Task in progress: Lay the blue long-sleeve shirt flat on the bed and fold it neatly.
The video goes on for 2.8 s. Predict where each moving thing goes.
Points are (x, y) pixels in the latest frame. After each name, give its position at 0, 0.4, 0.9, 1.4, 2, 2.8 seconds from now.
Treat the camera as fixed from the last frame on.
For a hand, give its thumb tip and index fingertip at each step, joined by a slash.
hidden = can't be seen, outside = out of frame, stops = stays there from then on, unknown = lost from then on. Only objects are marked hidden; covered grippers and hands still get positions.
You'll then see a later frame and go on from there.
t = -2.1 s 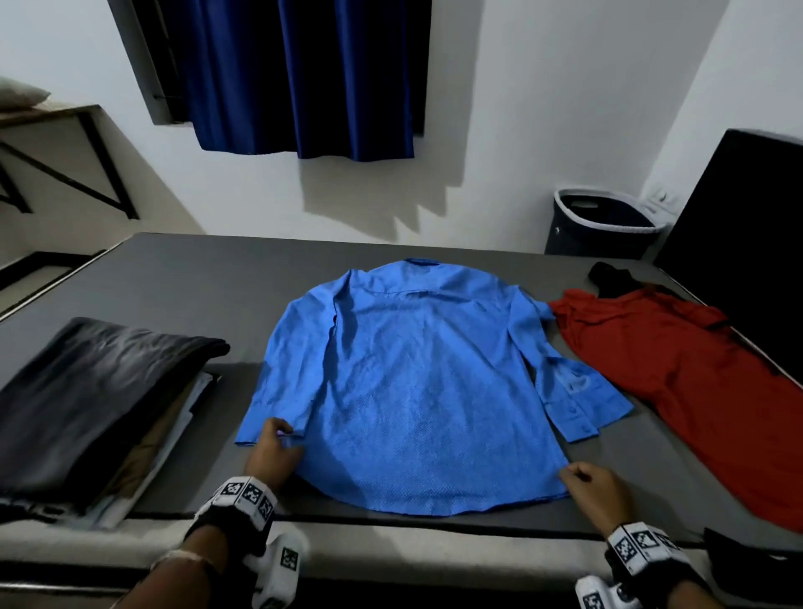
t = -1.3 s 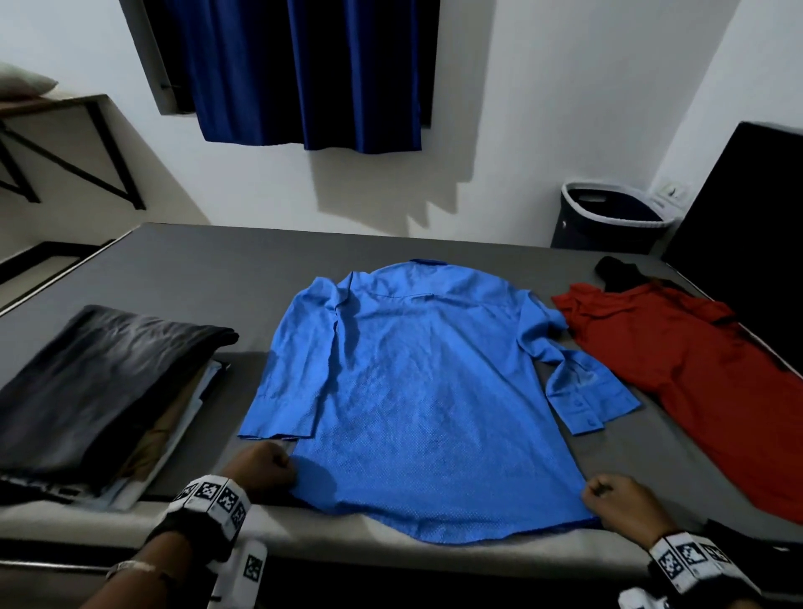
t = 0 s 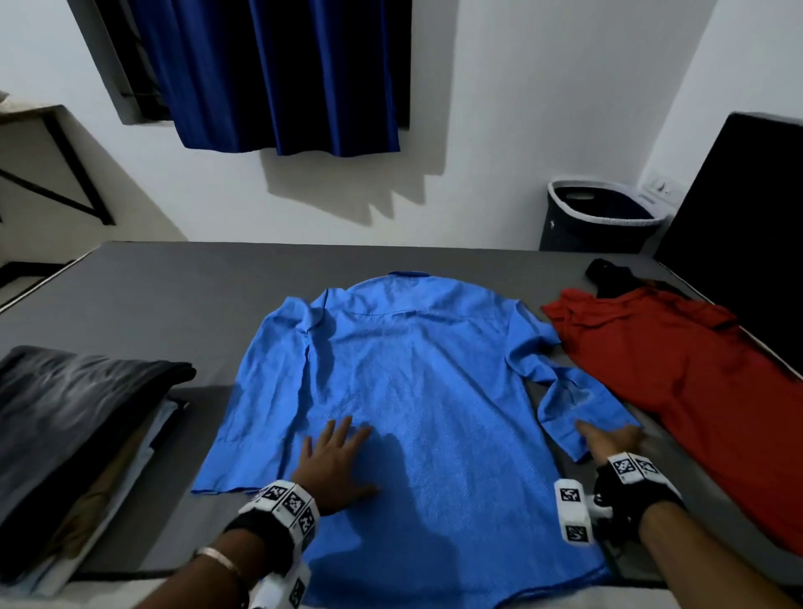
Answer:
blue long-sleeve shirt: (414, 421) (415, 414) (416, 412) (417, 408) (435, 378) (459, 356)
left hand: (386, 491)/(367, 427) (395, 515)/(378, 437) (396, 517)/(377, 437) (404, 455)/(388, 429) (506, 311)/(508, 336) (501, 327)/(493, 352)
right hand: (572, 425)/(614, 432) (577, 423)/(585, 439) (694, 430)/(700, 428) (659, 345)/(673, 335) (714, 321)/(742, 292) (528, 392)/(515, 368)

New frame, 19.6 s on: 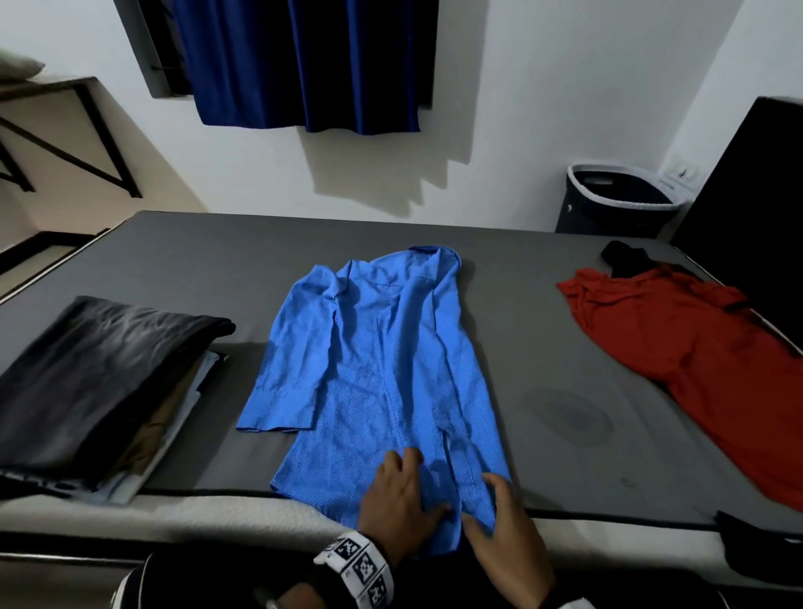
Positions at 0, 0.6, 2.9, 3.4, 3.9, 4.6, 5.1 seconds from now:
blue long-sleeve shirt: (389, 382) (384, 377) (353, 304) (357, 302) (373, 302) hidden hidden
left hand: (453, 509)/(421, 469) (467, 536)/(447, 472) (214, 208)/(237, 213) (278, 268)/(274, 270) (316, 289)/(292, 275) unknown
right hand: (458, 520)/(473, 483) (433, 477)/(432, 433) (236, 194)/(224, 219) (292, 177)/(287, 179) (324, 125)/(319, 132) unknown

